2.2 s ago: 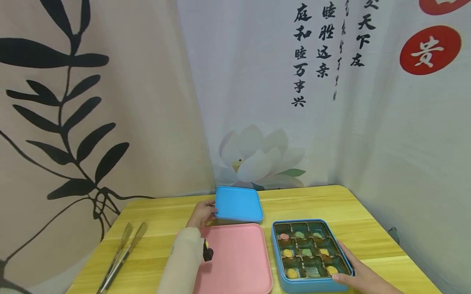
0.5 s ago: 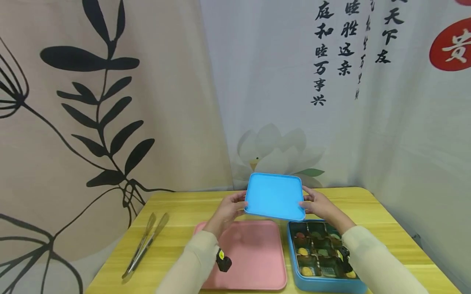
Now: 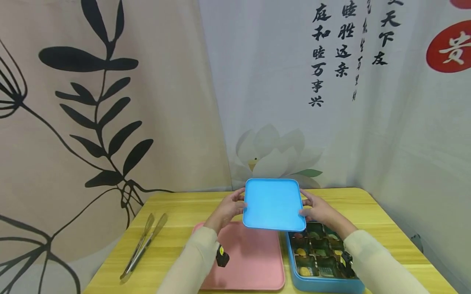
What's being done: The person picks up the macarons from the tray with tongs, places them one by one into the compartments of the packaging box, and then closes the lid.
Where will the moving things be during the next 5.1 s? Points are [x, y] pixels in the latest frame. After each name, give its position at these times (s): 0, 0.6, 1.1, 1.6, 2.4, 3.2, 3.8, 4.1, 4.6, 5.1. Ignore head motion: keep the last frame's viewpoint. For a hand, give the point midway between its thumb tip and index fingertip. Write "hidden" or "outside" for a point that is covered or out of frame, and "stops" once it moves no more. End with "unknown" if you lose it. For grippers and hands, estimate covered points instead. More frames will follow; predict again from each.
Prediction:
blue square box lid: [274, 204] [276, 207] [275, 204] [275, 202] [272, 198] [273, 194] [272, 193] [273, 194] [275, 195] [277, 199]
right hand: [292, 201] [294, 200] [294, 197] [295, 195] [291, 192] [293, 187] [292, 188] [292, 187] [295, 186] [297, 191]

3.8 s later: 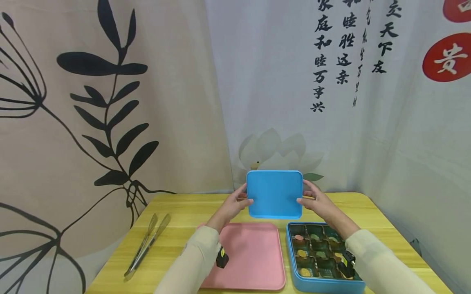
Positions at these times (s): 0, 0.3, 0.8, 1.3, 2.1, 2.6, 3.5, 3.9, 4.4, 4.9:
blue square box lid: [274, 194] [275, 195] [278, 196] [279, 200] [281, 202] [281, 202] [290, 207] [297, 210] [304, 218] [313, 228]
left hand: [243, 191] [245, 191] [248, 194] [250, 197] [250, 198] [250, 200] [258, 206] [264, 211] [271, 222] [279, 231]
right hand: [294, 189] [294, 189] [297, 188] [299, 193] [300, 195] [301, 198] [311, 208] [318, 214] [326, 224] [336, 237]

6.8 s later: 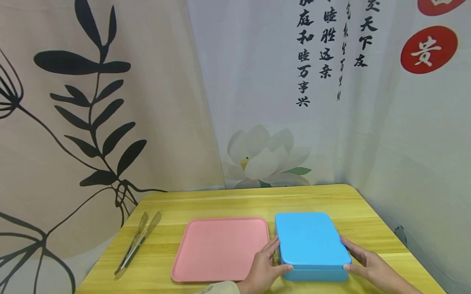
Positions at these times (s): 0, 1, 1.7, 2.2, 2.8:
left hand: [280, 251] [279, 252] [278, 250] [276, 230] [274, 228]

